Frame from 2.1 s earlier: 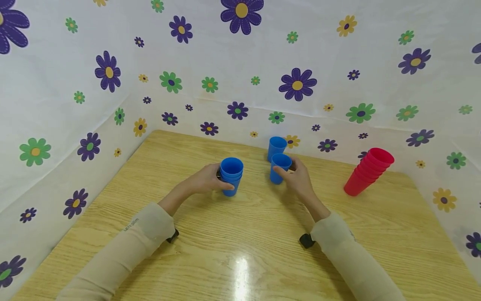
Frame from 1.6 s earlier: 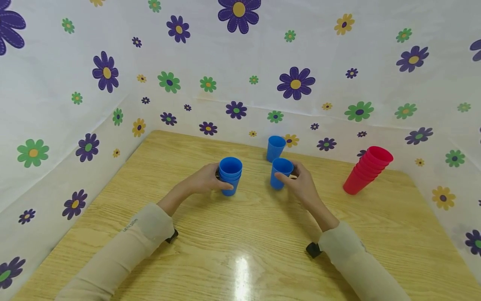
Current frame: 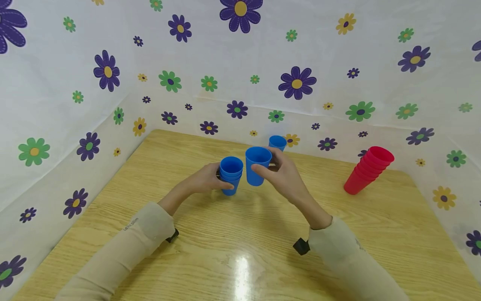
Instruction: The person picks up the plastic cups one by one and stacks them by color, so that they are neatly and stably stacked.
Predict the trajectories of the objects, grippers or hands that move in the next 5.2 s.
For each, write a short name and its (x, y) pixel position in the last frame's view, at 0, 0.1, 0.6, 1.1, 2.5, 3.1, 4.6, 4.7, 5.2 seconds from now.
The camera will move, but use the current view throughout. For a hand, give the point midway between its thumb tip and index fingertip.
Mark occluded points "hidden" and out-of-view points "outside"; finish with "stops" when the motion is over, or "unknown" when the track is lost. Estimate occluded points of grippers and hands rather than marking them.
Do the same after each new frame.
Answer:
blue plastic cup: (257, 166) (255, 162) (243, 150) (236, 151) (232, 164) stops
right hand: (257, 158) (255, 154) (245, 142) (237, 143) (255, 160) (277, 165) (281, 147) (279, 147) (277, 142)

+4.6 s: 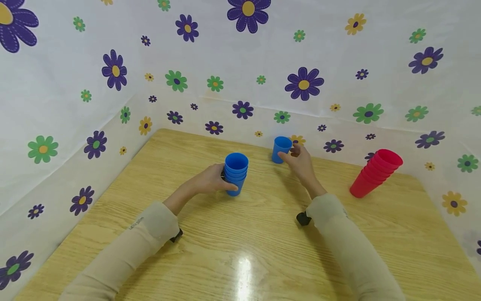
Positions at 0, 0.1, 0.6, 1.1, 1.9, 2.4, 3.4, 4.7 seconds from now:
blue plastic cup: (281, 150) (281, 149) (281, 150) (282, 151) (288, 164) (291, 172) (289, 187) (258, 147)
right hand: (286, 149) (284, 148) (282, 143) (282, 145) (287, 157) (289, 166) (287, 181) (257, 139)

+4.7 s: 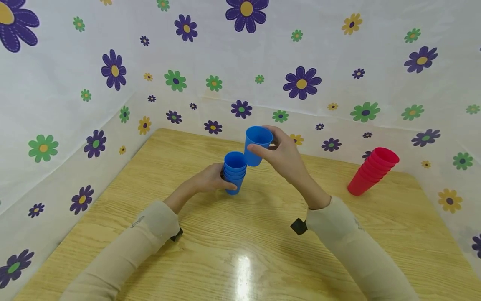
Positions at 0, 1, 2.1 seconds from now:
blue plastic cup: (257, 145) (239, 146) (236, 159)
right hand: (255, 138) (238, 136) unknown

